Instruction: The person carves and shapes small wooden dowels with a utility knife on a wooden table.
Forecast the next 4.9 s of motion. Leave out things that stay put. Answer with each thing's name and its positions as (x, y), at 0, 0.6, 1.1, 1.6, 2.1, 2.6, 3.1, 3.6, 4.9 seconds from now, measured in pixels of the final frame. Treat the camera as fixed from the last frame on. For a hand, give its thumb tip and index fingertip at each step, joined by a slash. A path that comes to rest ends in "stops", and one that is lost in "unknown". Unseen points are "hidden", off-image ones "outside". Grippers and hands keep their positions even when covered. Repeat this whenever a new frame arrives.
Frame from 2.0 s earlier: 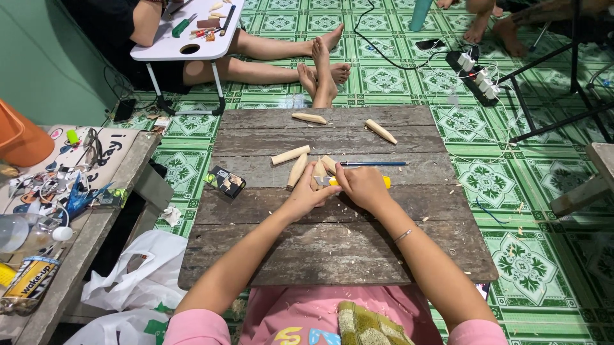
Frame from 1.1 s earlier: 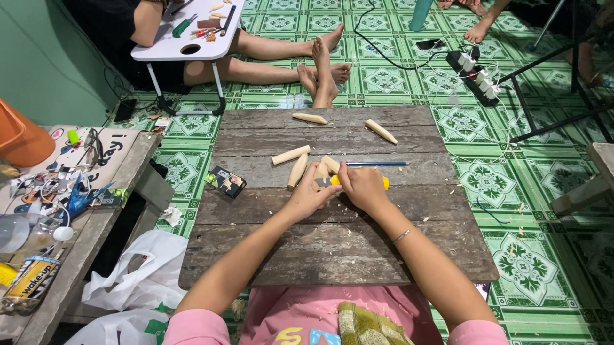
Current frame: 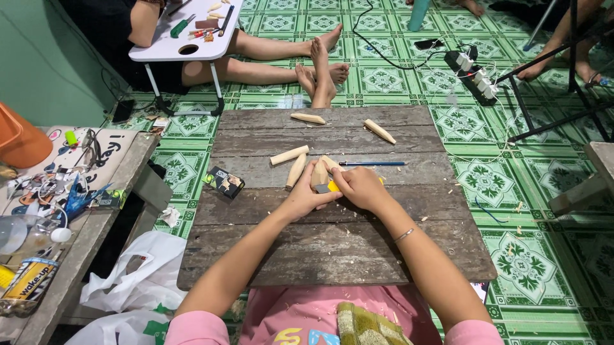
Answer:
left hand: (339, 197)/(327, 171) (338, 192)/(327, 171) (338, 186)/(327, 169) (342, 184)/(325, 169) (340, 189)/(327, 162) (340, 190)/(328, 167) (346, 194)/(331, 172) (343, 184)/(327, 167) (344, 190)/(331, 172)
right hand: (333, 174)/(349, 191) (336, 166)/(345, 189) (338, 164)/(345, 188) (342, 160)/(342, 187) (334, 168)/(349, 187) (335, 169)/(350, 186) stops

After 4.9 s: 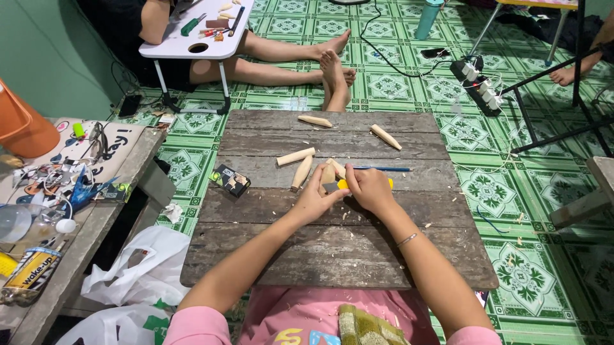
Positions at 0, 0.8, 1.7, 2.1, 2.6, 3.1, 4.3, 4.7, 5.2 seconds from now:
left hand: (350, 193)/(337, 175) (350, 186)/(334, 169) (346, 188)/(334, 158) (350, 193)/(336, 166) (348, 195)/(335, 157) (349, 195)/(335, 161) stops
right hand: (345, 169)/(357, 189) (354, 160)/(357, 186) (351, 162)/(361, 183) (342, 170)/(357, 191) stops

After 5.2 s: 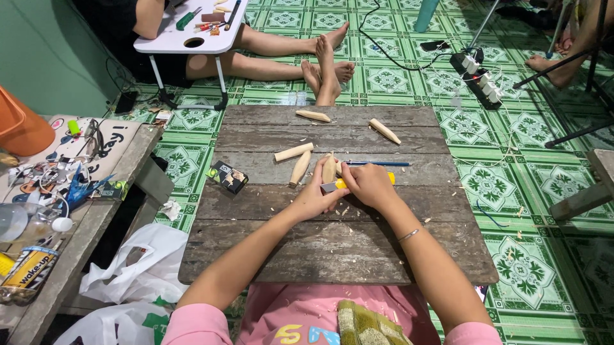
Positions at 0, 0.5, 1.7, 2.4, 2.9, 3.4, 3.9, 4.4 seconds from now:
yellow utility knife: (351, 182) (350, 181) (353, 180) (346, 171) (353, 180) (347, 170) (353, 178) (350, 181)
left hand: (345, 194)/(335, 161) (346, 195)/(331, 166) (348, 193)/(332, 161) (344, 181)/(329, 160) (346, 191)/(332, 163) (348, 183)/(333, 158) (347, 187)/(335, 162) (348, 191)/(333, 157)
right hand: (342, 169)/(356, 186) (344, 165)/(355, 183) (344, 165)/(357, 184) (349, 159)/(354, 180) (345, 164)/(357, 183) (349, 155)/(353, 179) (345, 163)/(358, 182) (339, 167)/(354, 185)

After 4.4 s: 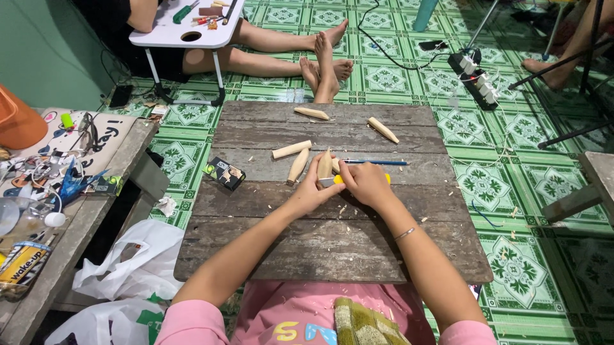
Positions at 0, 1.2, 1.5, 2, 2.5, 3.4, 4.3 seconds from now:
yellow utility knife: (349, 179) (347, 179) (345, 180) (343, 178) (337, 173) stops
pointed wooden dowel: (324, 167) (325, 167) (325, 167) (323, 166) (318, 162) (306, 154) (314, 155)
left hand: (346, 190)/(332, 155) (343, 187)/(336, 159) (338, 187)/(331, 164) (341, 182)/(332, 162) (338, 175)/(329, 154) (321, 171)/(321, 148) (328, 175)/(324, 140)
right hand: (338, 166)/(352, 184) (338, 165)/(349, 186) (341, 163)/(350, 183) (343, 162)/(348, 185) (341, 174)/(336, 178) (331, 184)/(330, 170) (334, 180)/(335, 163)

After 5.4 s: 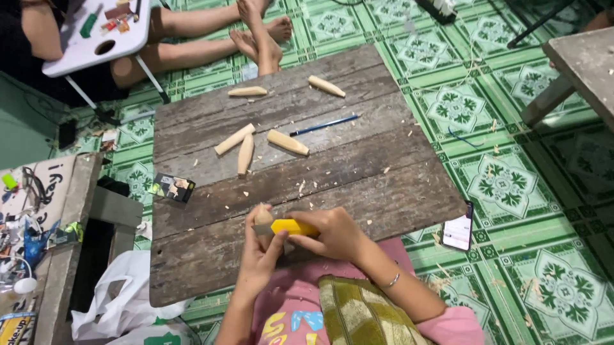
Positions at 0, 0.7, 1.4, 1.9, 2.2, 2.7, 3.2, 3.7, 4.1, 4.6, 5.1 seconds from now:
yellow utility knife: (289, 228) (313, 233) (311, 233) (312, 231) (312, 231) (311, 233) (312, 231) (315, 231) (312, 232) (320, 223) (316, 234)
pointed wooden dowel: (263, 221) (290, 222) (288, 217) (285, 215) (288, 214) (286, 214) (286, 213) (287, 215) (285, 214) (289, 219) (290, 216)
left hand: (282, 233)/(265, 208) (308, 236)/(297, 204) (307, 234)/(291, 192) (309, 231)/(287, 186) (308, 234)/(291, 196) (305, 234)/(289, 189) (305, 232)/(288, 191) (307, 232)/(291, 197) (306, 233)/(288, 188) (306, 227)/(297, 198) (309, 235)/(295, 193)
right hand: (293, 239)/(289, 216) (310, 243)/(312, 224) (311, 243)/(303, 223) (310, 242)/(309, 223) (313, 240)/(309, 222) (309, 243)/(305, 225) (309, 241)/(305, 222) (313, 240)/(309, 222) (310, 242)/(307, 223) (321, 235)/(319, 217) (316, 246)/(315, 230)

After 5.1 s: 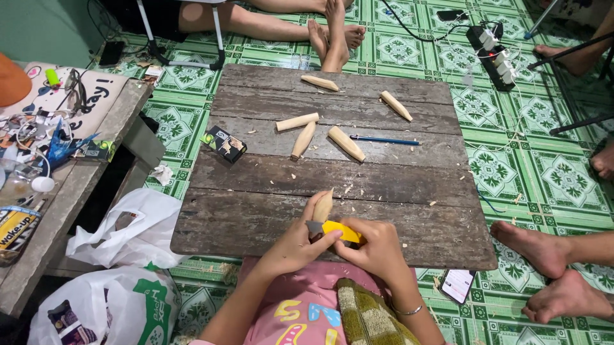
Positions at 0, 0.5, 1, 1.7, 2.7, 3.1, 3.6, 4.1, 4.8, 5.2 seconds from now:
yellow utility knife: (338, 231) (370, 213) (369, 210) (381, 212) (506, 224) (519, 242) (520, 246) (511, 240) (510, 241) (518, 256)
pointed wooden dowel: (321, 209) (269, 174) (265, 198) (325, 240) (188, 188) (182, 204) (184, 208) (185, 204) (185, 206) (183, 219)
weathered wooden plank table: (335, 162) (335, 162) (335, 162) (335, 162) (343, 167) (347, 172) (349, 173) (345, 170) (344, 171) (348, 176)
left hand: (339, 232)/(329, 187) (269, 167)/(280, 164) (276, 203)/(267, 188) (320, 251)/(331, 228) (200, 190)/(186, 187) (194, 205)/(179, 201) (197, 210)/(179, 205) (199, 205)/(182, 203) (199, 208)/(182, 206) (197, 219)/(180, 216)
right hand: (336, 243)/(338, 228) (365, 218)/(365, 208) (364, 213)/(365, 203) (368, 218)/(375, 208) (477, 221)/(494, 224) (492, 231)/(497, 235) (497, 230)/(506, 255) (484, 232)/(495, 229) (485, 233)/(492, 242) (492, 242)/(502, 265)

